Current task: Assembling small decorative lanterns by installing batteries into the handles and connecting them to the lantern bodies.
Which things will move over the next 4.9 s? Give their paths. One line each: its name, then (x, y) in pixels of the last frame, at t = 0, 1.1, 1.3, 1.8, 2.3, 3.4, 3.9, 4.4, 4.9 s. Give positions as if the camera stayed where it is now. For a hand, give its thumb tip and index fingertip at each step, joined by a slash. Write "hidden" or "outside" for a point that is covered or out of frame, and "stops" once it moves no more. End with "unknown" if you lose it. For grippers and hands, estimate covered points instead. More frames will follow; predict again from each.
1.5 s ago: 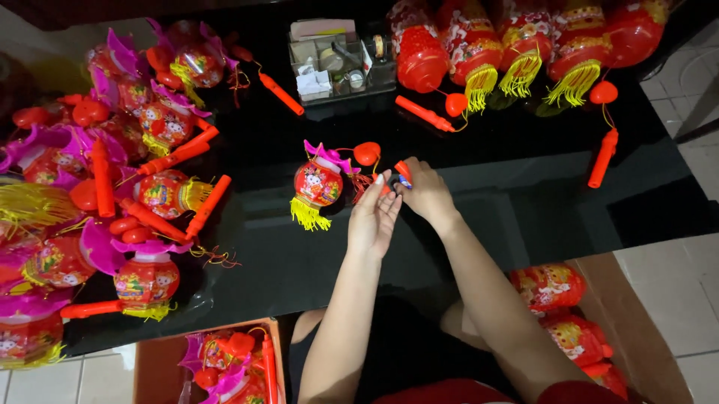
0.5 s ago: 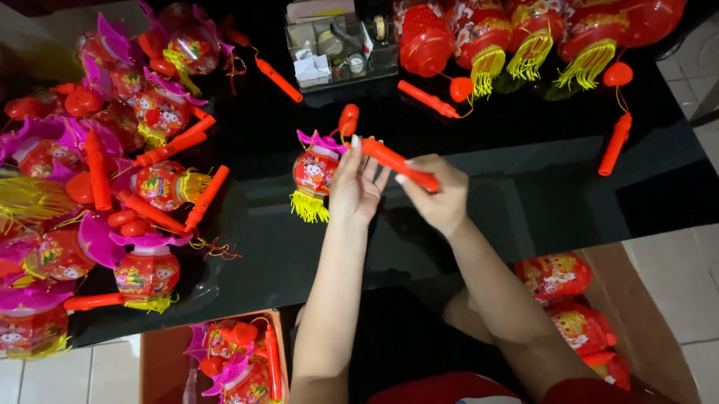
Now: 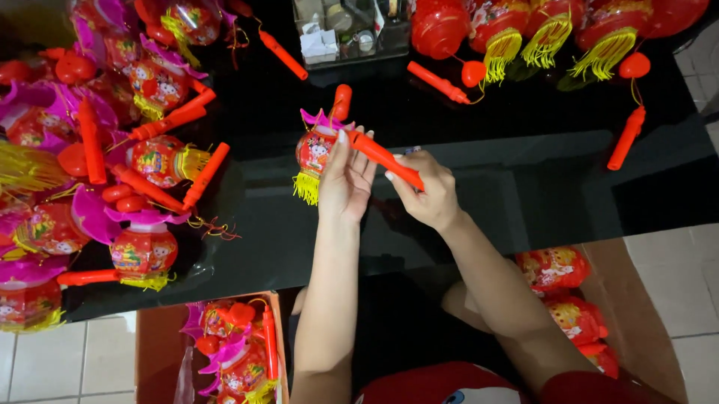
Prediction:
red lantern with pink roof and yellow fringe: (316, 151) (312, 151) (310, 156) (320, 164) (316, 186) (313, 158) (311, 153) (309, 156) (364, 145)
red plastic handle tube: (400, 171) (400, 168) (396, 163) (412, 162) (394, 170) (402, 168) (406, 168) (401, 168) (412, 171)
left hand: (343, 135)/(350, 128) (354, 137)/(355, 123) (360, 140)/(360, 123) (379, 144)/(369, 130) (361, 146)/(352, 133) (359, 136)/(348, 122) (365, 141)/(357, 127) (373, 142)/(363, 127) (399, 150)/(401, 139)
right hand: (391, 170)/(397, 156) (395, 172)/(397, 156) (407, 157)/(396, 165) (398, 166)/(405, 151) (386, 169)/(389, 155) (384, 171)/(396, 149) (390, 170)/(397, 152) (387, 169)/(392, 151) (421, 152)/(413, 174)

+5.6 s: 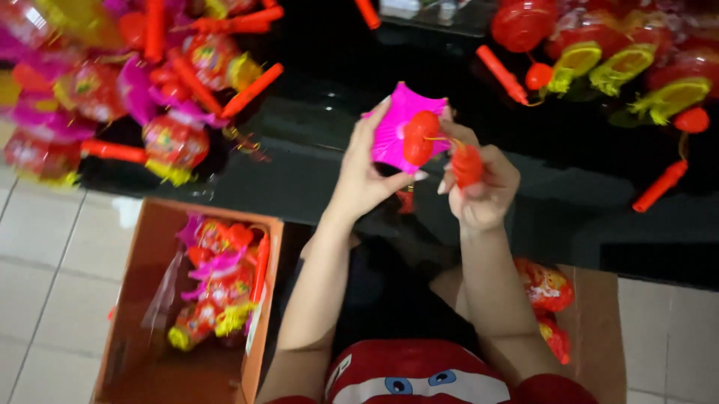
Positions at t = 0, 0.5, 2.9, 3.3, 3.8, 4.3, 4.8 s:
red lantern with pink roof and yellow fringe: (404, 132) (220, 280) (173, 322) stops
red plastic handle tube: (467, 167) (221, 225) hidden hidden hidden hidden hidden
red lantern with pink roof and red handle: hidden hidden hidden (480, 136) (463, 146) (471, 151) (474, 132)
left hand: (424, 178)/(387, 97) (199, 273)/(175, 261) unknown
right hand: (464, 187)/(460, 154) (228, 242)/(224, 228) (413, 195)/(425, 107) (458, 179)/(488, 117) (462, 183)/(481, 118) (470, 179)/(487, 119) (465, 176)/(485, 113)

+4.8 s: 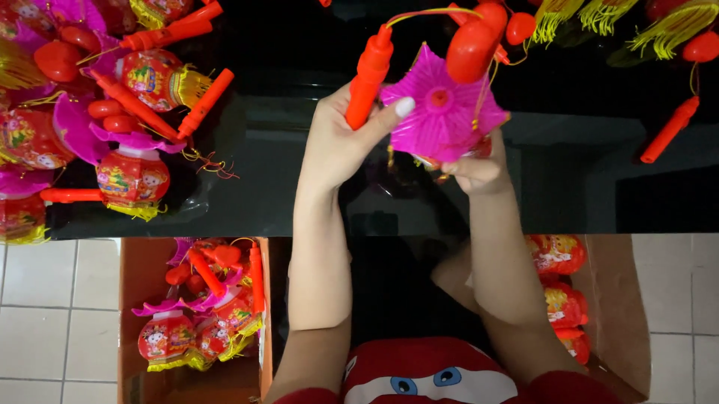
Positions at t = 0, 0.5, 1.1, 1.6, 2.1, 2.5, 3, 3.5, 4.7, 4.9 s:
red lantern with pink roof and red handle: (445, 114) (425, 115) (398, 111) (391, 94) (407, 94) (444, 100) (471, 94) (467, 93) (411, 61) (418, 66)
left hand: (407, 104)/(387, 110) (403, 100)/(399, 98) (369, 80)/(354, 106) (354, 68)/(334, 101) (377, 73)/(358, 103) (409, 90)/(382, 119) (406, 90)/(395, 78) (458, 140)/(436, 83) (424, 92)/(379, 54) (430, 94)/(383, 56)
right hand: (443, 162)/(458, 89) (457, 111)/(464, 104) (489, 97)/(484, 89) (446, 113)/(456, 110) (417, 132)/(446, 97) (409, 144)/(444, 91) (468, 130)/(496, 73) (493, 123)/(499, 67) (413, 128)/(420, 123) (405, 121)/(419, 139)

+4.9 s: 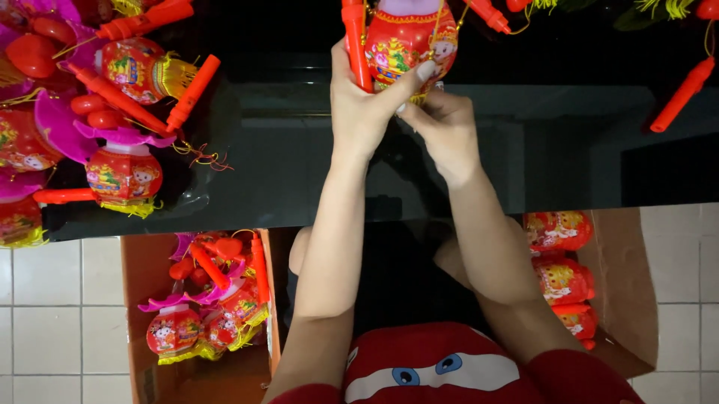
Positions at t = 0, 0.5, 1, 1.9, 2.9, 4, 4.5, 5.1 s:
red lantern with pink roof and red handle: (411, 42) (380, 32) (392, 39) (391, 37) (390, 37) (377, 72) (469, 62) (485, 61)
left hand: (424, 71)/(373, 31) (391, 59)/(351, 29) (407, 65)/(361, 34) (407, 60)/(361, 32) (404, 63)/(360, 33) (353, 118)/(367, 77) (418, 94)/(414, 44) (438, 124)/(424, 72)
right hand: (401, 102)/(416, 120) (390, 136)/(386, 137) (391, 110)/(416, 136) (396, 116)/(408, 123) (401, 115)/(408, 128) (426, 133)/(424, 104) (477, 102)/(478, 43) (506, 100)/(488, 46)

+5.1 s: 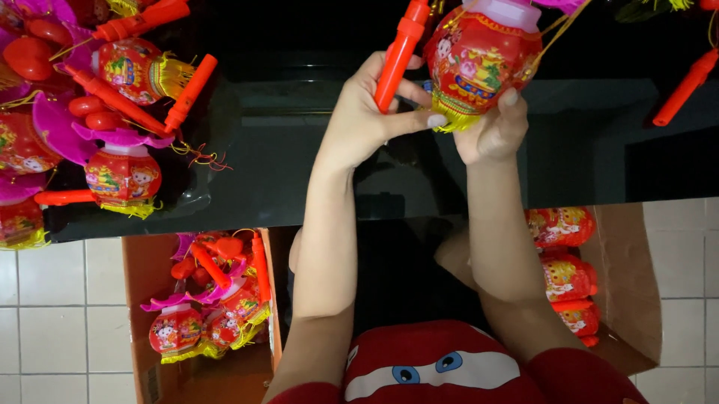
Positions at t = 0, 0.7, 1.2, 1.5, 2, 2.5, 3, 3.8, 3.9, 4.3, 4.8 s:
red lantern with pink roof and red handle: (484, 54) (486, 59) (488, 60) (493, 58) (495, 55) (501, 57) (450, 75) (434, 75) (424, 70) (420, 67) (474, 63)
left hand: (438, 119)/(422, 66) (431, 119)/(417, 76) (435, 134)/(419, 101) (433, 137)/(424, 116) (430, 137)/(423, 116) (432, 122)/(404, 103) (403, 94)/(374, 71) (428, 123)/(388, 48) (418, 117)/(380, 44) (418, 118)/(373, 29) (388, 111)/(361, 76)
right hand: (506, 93)/(488, 38) (518, 98)/(487, 40) (524, 98)/(489, 45) (533, 98)/(500, 45) (536, 100)/(497, 44) (540, 99)/(490, 47) (467, 114)/(451, 58) (407, 132)/(419, 146) (401, 130)/(393, 154) (427, 143)/(424, 74) (458, 122)/(488, 57)

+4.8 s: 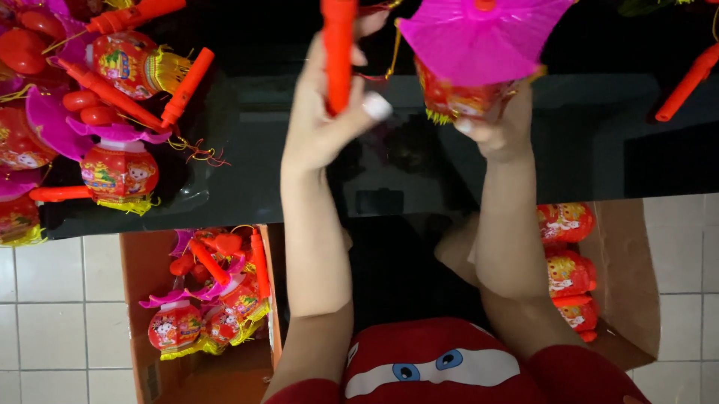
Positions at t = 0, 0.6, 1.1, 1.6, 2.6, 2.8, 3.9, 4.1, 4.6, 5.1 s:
red lantern with pink roof and red handle: (474, 56) (434, 53) (408, 69) (414, 80) (404, 105) (399, 105) (322, 68) (332, 65) (342, 76) (344, 84)
left hand: (387, 105)/(360, 70) (402, 81)/(345, 54) (409, 75)/(350, 51) (389, 92)/(341, 70) (374, 103)/(335, 70) (380, 75)/(345, 51) (393, 49)/(400, 34) (343, 37)/(360, 4) (367, 45)/(366, 19) (354, 46)/(357, 19)
right hand: (458, 117)/(489, 51) (406, 90)/(484, 34) (401, 91)/(449, 90) (482, 95)/(483, 40) (458, 101)/(431, 65) (427, 108)/(406, 48) (426, 84)/(413, 114) (431, 82)/(413, 106) (444, 73)/(429, 115) (452, 80)/(429, 114)

